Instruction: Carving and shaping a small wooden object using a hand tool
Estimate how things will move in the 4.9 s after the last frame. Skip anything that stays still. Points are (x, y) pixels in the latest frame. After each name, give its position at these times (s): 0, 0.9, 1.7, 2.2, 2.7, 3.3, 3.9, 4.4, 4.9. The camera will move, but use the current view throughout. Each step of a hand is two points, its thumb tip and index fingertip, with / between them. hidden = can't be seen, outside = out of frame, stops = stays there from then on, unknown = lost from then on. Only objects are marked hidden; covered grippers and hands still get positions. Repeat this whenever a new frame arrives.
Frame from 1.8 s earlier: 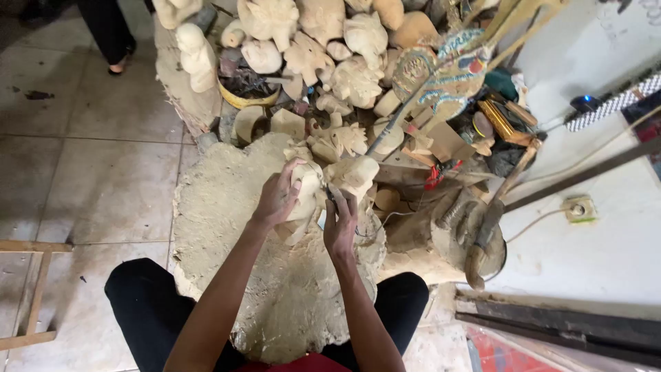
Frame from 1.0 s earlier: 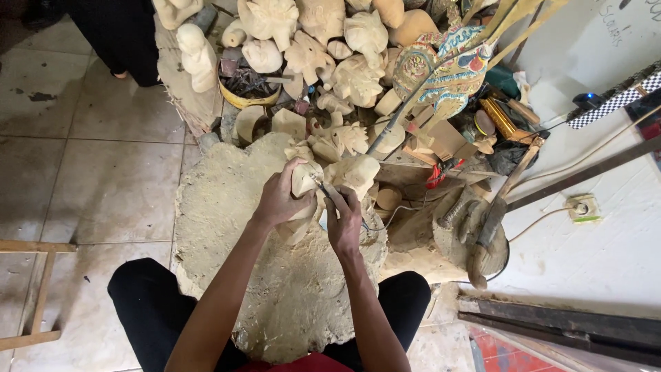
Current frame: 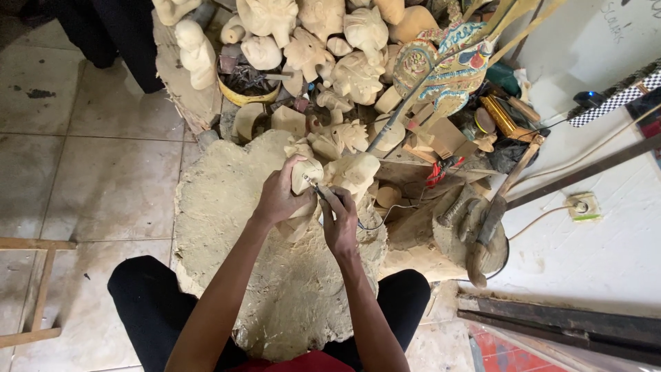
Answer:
left hand: (312, 194)/(305, 158) (313, 195)/(305, 159) (304, 193)/(304, 161) (299, 180)/(307, 167) (297, 180)/(305, 159) (310, 190)/(306, 159) (310, 188)/(307, 161) (314, 195)/(304, 163) (310, 201)/(298, 173)
right hand: (321, 197)/(320, 190) (327, 202)/(330, 195) (324, 200)/(325, 193) (321, 199)/(322, 189) (328, 199)/(329, 189) (333, 197)/(333, 184) (331, 199)/(331, 186) (332, 197)/(348, 180) (319, 206)/(329, 184)

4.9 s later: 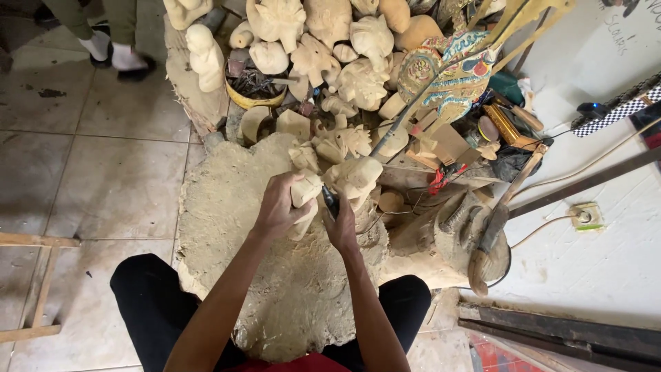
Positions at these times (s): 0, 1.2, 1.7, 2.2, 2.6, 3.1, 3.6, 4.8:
pale carved wooden figurine: (304, 203) (310, 201) (311, 200) (310, 200) (309, 201) (310, 199) (316, 198) (316, 198)
black corded rotary carving tool: (330, 200) (329, 186) (333, 185) (333, 198) (334, 201) (341, 200) stops
small piece of sandpaper: (328, 220) (328, 220) (328, 220) (328, 220) (328, 220) (341, 221) (368, 191) (349, 182)
left hand: (312, 203)/(301, 175) (318, 203)/(309, 184) (320, 204)/(308, 184) (320, 205)/(308, 184) (320, 209)/(308, 179) (316, 210)/(309, 170) (325, 214)/(313, 177) (326, 220)/(316, 184)
right hand: (321, 208)/(331, 186) (337, 210)/(339, 179) (337, 209)/(341, 180) (337, 215)/(331, 187) (340, 217)/(335, 197) (332, 229)/(333, 227) (358, 198)/(357, 197) (327, 193)/(324, 188)

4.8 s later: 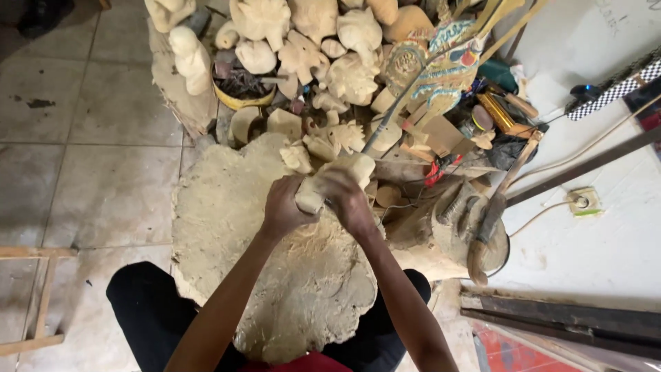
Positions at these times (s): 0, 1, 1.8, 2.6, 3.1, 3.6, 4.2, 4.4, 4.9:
pale carved wooden figurine: (308, 197) (309, 201) (312, 199) (313, 200) (302, 196) (284, 208) (292, 204) stops
small piece of sandpaper: (326, 184) (312, 192) (323, 196) (333, 205) (344, 195) (335, 198) (316, 196) (308, 194) (328, 195)
left hand: (319, 218)/(307, 182) (330, 217)/(306, 186) (332, 217)/(308, 183) (323, 218)/(306, 180) (314, 211)/(301, 172) (289, 227)/(280, 190) (291, 220)/(293, 190) (294, 229)/(296, 179) (286, 222)/(291, 185)
right hand: (317, 192)/(314, 187) (314, 201)/(309, 192) (323, 203)/(313, 196) (333, 210)/(326, 203) (348, 200)/(342, 190) (336, 201)/(330, 192) (314, 203)/(309, 197) (308, 206)/(301, 198) (330, 202)/(325, 193)

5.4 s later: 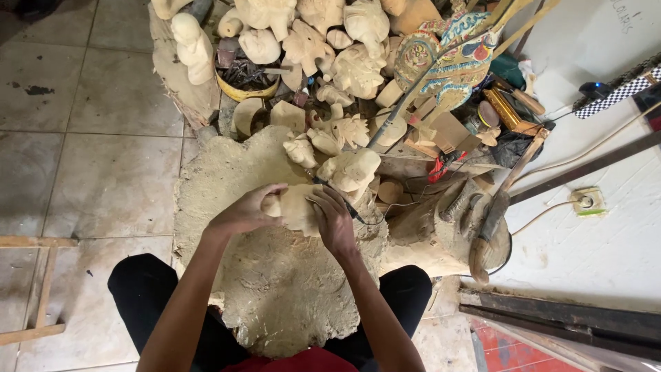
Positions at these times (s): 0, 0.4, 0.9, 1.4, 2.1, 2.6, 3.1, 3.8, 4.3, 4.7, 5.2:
pale carved wooden figurine: (294, 207) (302, 203) (305, 205) (306, 204) (309, 204) (300, 200) (314, 193) (313, 190) (310, 192) (305, 189) (313, 191)
small piece of sandpaper: (318, 196) (306, 202) (327, 199) (337, 198) (324, 205) (338, 196) (337, 196) (336, 197) (339, 195) (337, 193) (329, 196)
left hand: (287, 226)/(286, 187) (304, 237)/(302, 182) (310, 233)/(294, 186) (308, 233)/(293, 185) (313, 227)/(296, 178) (308, 223)/(293, 161) (301, 224)/(306, 168) (326, 223)/(295, 171) (314, 225)/(304, 170) (315, 210)/(302, 167) (317, 213)/(306, 168)
right hand: (314, 204)/(309, 198) (297, 217)/(295, 213) (319, 203)/(317, 196) (331, 201)/(331, 199) (317, 209)/(312, 207) (337, 198)/(329, 194) (336, 191)/(327, 182) (336, 194)/(340, 178) (342, 190)/(340, 175) (335, 192)/(334, 182) (307, 208)/(303, 205)

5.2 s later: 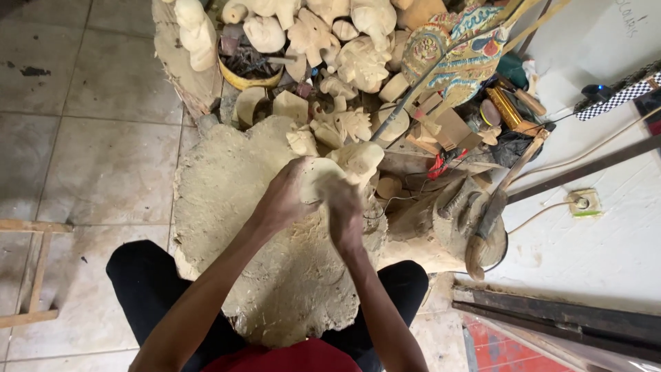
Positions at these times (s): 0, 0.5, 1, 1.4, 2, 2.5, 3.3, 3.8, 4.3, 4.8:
small piece of sandpaper: (333, 188) (331, 178) (330, 170) (319, 191) (328, 176) (325, 181) (309, 177) (334, 184) (332, 176) (342, 184)
right hand: (310, 199)/(307, 196) (326, 176)/(319, 186) (327, 174)/(323, 167) (315, 205)/(308, 197) (311, 189)/(306, 184) (313, 192)/(307, 185) (307, 190)/(299, 180) (326, 186)/(320, 180) (327, 179)/(319, 173) (327, 196)/(322, 190)

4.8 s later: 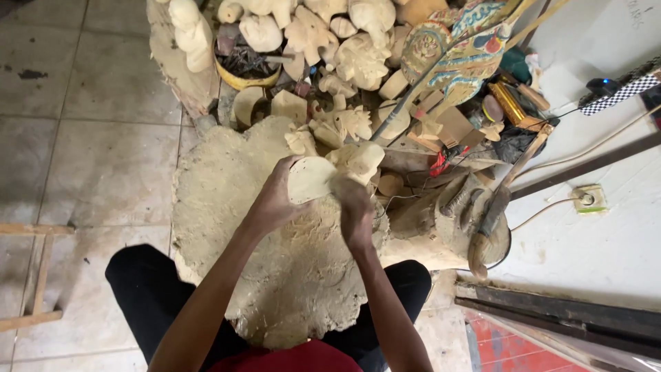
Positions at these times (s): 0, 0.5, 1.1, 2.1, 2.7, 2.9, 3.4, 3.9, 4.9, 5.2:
pale carved wooden figurine: (309, 182) (313, 179) (305, 182) (314, 182) (313, 188) (312, 187) (315, 188) (315, 187) (266, 138) (267, 136)
small piece of sandpaper: (342, 186) (314, 178) (335, 187) (310, 189) (335, 189) (345, 189) (353, 194) (341, 211) (304, 142) (301, 142)
left hand: (312, 207)/(301, 158) (321, 211)/(316, 163) (313, 210)/(301, 161) (317, 216)/(314, 167) (317, 210)/(315, 161) (294, 219)/(285, 174) (292, 204)/(289, 175) (301, 203)/(290, 165) (279, 148)/(274, 118) (281, 141)/(272, 107)
right hand: (326, 198)/(321, 192) (302, 187)/(297, 182) (319, 194)/(314, 189) (302, 201)/(292, 194) (334, 195)/(330, 182) (344, 196)/(341, 183) (353, 201)/(351, 187) (354, 200)/(350, 186) (301, 155)/(297, 145) (295, 162)/(289, 141)

